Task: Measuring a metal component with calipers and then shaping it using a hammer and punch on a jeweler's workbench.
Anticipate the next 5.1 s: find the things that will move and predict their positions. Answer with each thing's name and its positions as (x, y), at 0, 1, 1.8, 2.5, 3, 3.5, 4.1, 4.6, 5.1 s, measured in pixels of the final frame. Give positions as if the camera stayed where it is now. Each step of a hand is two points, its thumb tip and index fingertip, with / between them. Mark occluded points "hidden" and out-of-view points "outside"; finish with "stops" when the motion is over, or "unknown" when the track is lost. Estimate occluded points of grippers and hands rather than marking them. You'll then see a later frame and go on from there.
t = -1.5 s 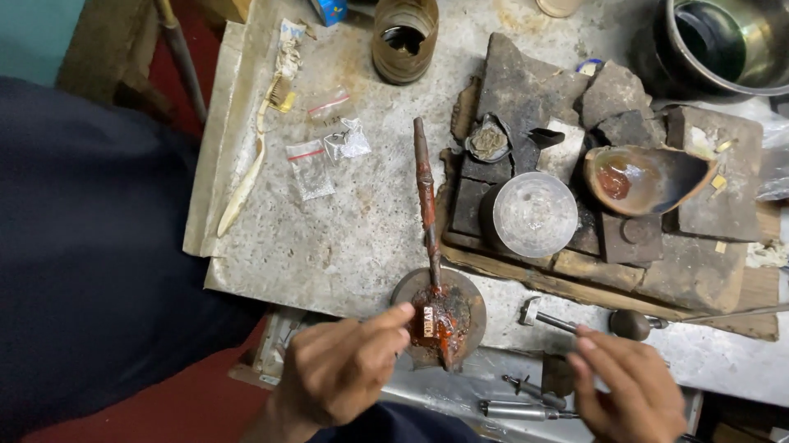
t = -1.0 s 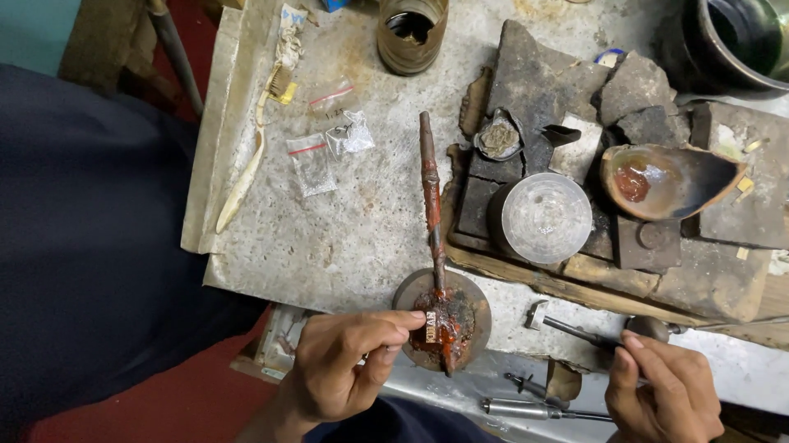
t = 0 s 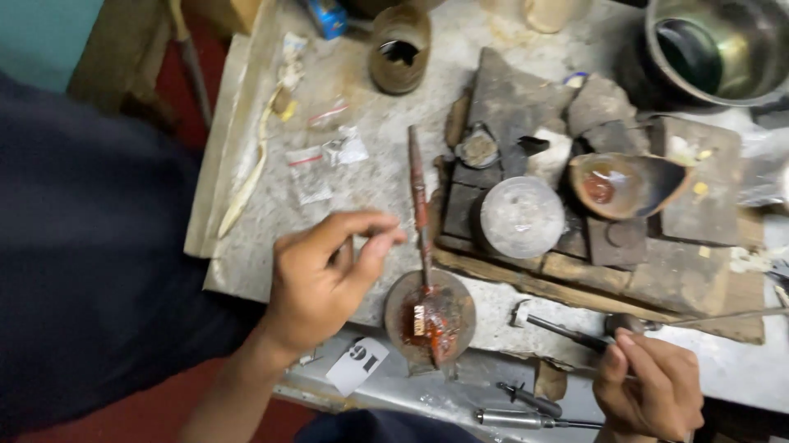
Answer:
small steel hammer with black handle: (577, 337) (582, 337) (580, 337) (579, 337) (580, 337) (580, 338) (569, 336) (591, 343) (612, 350)
left hand: (387, 236)/(392, 223) (498, 180)/(504, 171) (521, 224)/(531, 207) (514, 218)/(523, 204) (513, 219)/(523, 204) (512, 217)/(523, 206) (426, 275)/(437, 264) (405, 329)/(412, 321) (420, 331)/(416, 320)
right hand: (623, 348)/(621, 340) (622, 351)/(620, 346) (617, 351)/(618, 346) (617, 351)/(618, 346) (618, 350)/(619, 344) (616, 350)/(620, 343) (572, 338)/(585, 329) (591, 350)/(607, 339) (614, 362)/(627, 340)

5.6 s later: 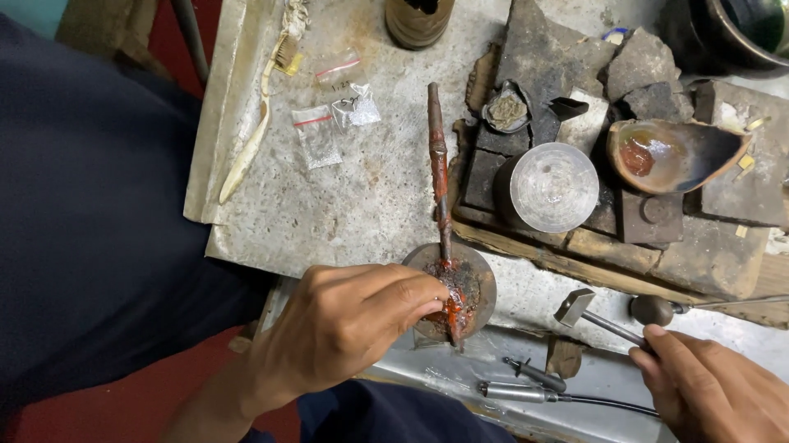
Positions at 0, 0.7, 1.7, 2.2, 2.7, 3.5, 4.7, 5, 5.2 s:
small steel hammer with black handle: (631, 337) (630, 343) (611, 343) (611, 342) (611, 341) (583, 336) (550, 337) stops
right hand: (639, 357)/(653, 325) (634, 360)/(652, 324) (613, 362)/(629, 319) (615, 359)/(630, 319) (615, 359)/(629, 317) (595, 338)/(597, 316) (572, 353)/(571, 314) (571, 352)/(572, 310) (562, 358)/(574, 319)

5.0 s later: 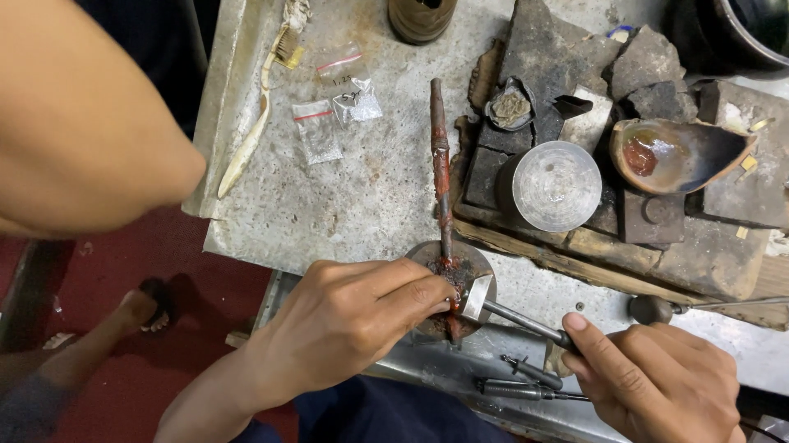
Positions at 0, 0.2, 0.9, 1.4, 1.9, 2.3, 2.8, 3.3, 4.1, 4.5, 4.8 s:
small steel hammer with black handle: (552, 335) (551, 340) (601, 332) (612, 320) (541, 366) (496, 374) (607, 324) (594, 320) (593, 319) (595, 321) (652, 380)
short thin dark metal punch: hidden hidden hidden hidden hidden hidden (370, 260) (369, 259) (367, 256) (353, 253) (343, 244)
left hand: (440, 295)/(441, 290) (438, 292)/(439, 292) (436, 302)/(446, 287) (417, 342)/(422, 323) (382, 313)/(388, 307) (392, 300)/(396, 296) (376, 272)/(376, 249) (362, 269)/(360, 248) (371, 267)/(374, 248) (355, 265)/(350, 229) (363, 335)/(377, 340)
right hand: (573, 351)/(575, 309) (564, 357)/(577, 318) (609, 352)/(617, 317) (621, 332)/(630, 315) (558, 380)/(535, 363) (511, 385)/(493, 374) (615, 343)/(605, 323) (603, 337)/(601, 316) (598, 338)/(593, 318) (603, 337)/(592, 317) (633, 378)/(606, 370)

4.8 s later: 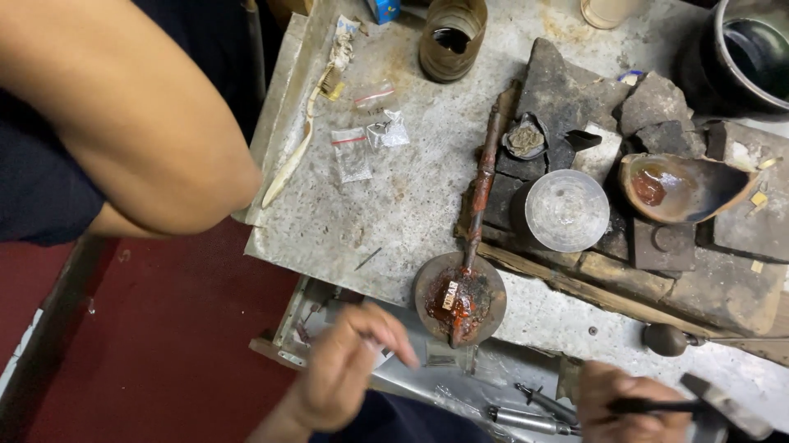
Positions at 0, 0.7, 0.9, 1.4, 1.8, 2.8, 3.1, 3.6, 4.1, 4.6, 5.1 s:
small steel hammer with black handle: (660, 406) (482, 400) (479, 408) (647, 389) (600, 385) (515, 396) (534, 399) (679, 387) (669, 381) (646, 368) (638, 337)
slender silver steel punch: hidden (425, 382) (418, 385) (364, 312) (366, 310) (447, 389) (407, 361) (426, 287) (430, 275) stops
left hand: (378, 337)/(391, 343) (429, 402)/(428, 356) (422, 382)/(430, 366) (347, 298)/(363, 293) (346, 297)/(363, 292) (426, 387)/(440, 378) (431, 369)/(438, 353) (428, 292)/(442, 276) (430, 277)/(444, 273) (433, 275)/(445, 271) (433, 281)/(447, 280)
right hand: (640, 403)/(613, 394) (442, 395)/(438, 396) (436, 402)/(436, 399) (579, 370)/(577, 358) (545, 371)/(543, 359) (470, 397)/(469, 388) (497, 399)/(489, 378) (627, 360)/(625, 355) (614, 358)/(620, 349) (614, 358)/(614, 346) (650, 357)/(643, 308)

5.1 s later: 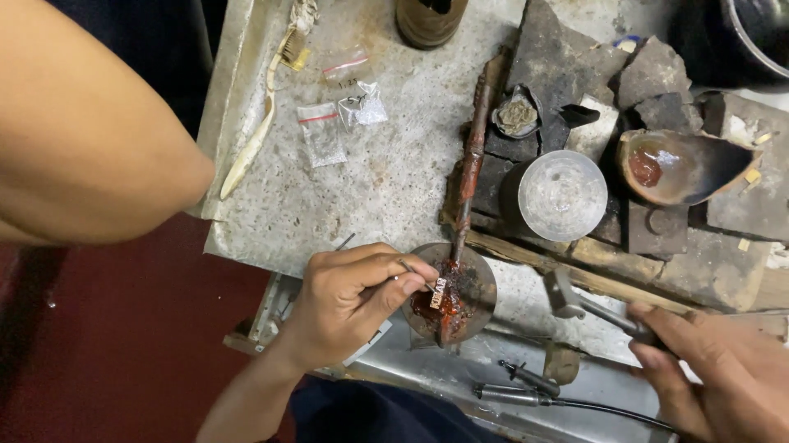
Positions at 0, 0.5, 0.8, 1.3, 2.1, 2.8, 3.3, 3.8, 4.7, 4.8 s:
small steel hammer with black handle: (629, 326) (531, 285) (539, 299) (551, 314) (618, 317) (602, 333) (550, 361) (516, 387) (550, 376) (552, 371)
slender silver steel punch: (417, 274) (421, 284) hidden hidden (397, 299) (397, 305) (400, 335) hidden hidden hidden
left hand: (416, 281)/(430, 276) (423, 292)/(417, 300) (414, 292)/(408, 300) (421, 294)/(435, 277) (404, 306)/(419, 287) (403, 308)/(418, 293) (421, 318)/(422, 304) (426, 319)/(427, 298) (438, 308)/(435, 291) (436, 307)/(436, 292)
right hand: (641, 346)/(634, 296) (563, 325)/(563, 259) (576, 333)/(574, 272) (581, 348)/(585, 296) (641, 347)/(642, 286) (620, 354)/(624, 303) (579, 373)/(607, 341) (534, 403)/(553, 355) (576, 393)/(590, 341) (580, 398)/(589, 337)

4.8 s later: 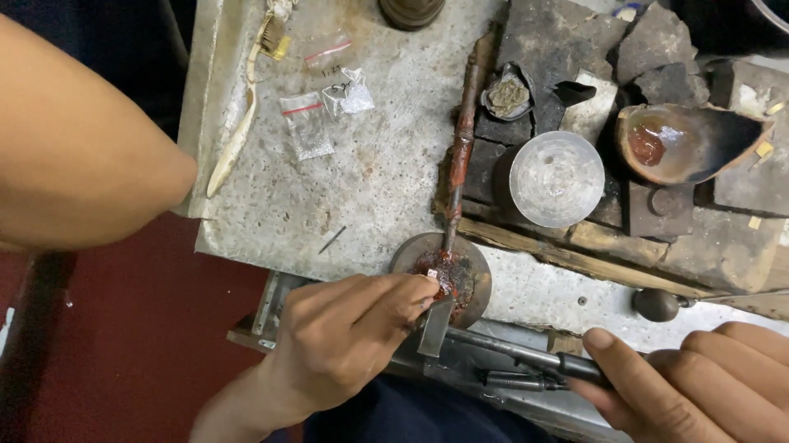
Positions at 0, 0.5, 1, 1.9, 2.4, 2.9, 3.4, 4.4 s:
small steel hammer with black handle: (552, 362) (543, 346) (622, 326) (608, 328) (600, 336) (594, 332) (586, 328) (575, 326)
slender silver steel punch: hidden hidden (408, 266) (413, 270) (417, 265) (416, 261) (417, 264) (424, 281)
left hand: (427, 301)/(426, 285) (423, 303)/(425, 290) (407, 272)/(419, 267) (415, 281)/(427, 268) (412, 276)/(428, 269) (412, 272)/(427, 269) (415, 279)/(429, 268) (418, 286)/(427, 273)
right hand: (582, 388)/(590, 327) (577, 382)/(578, 317) (639, 350)/(660, 298) (625, 349)/(646, 300) (618, 361)/(635, 305) (615, 356)/(631, 302) (607, 348)/(620, 301) (597, 354)/(614, 299)

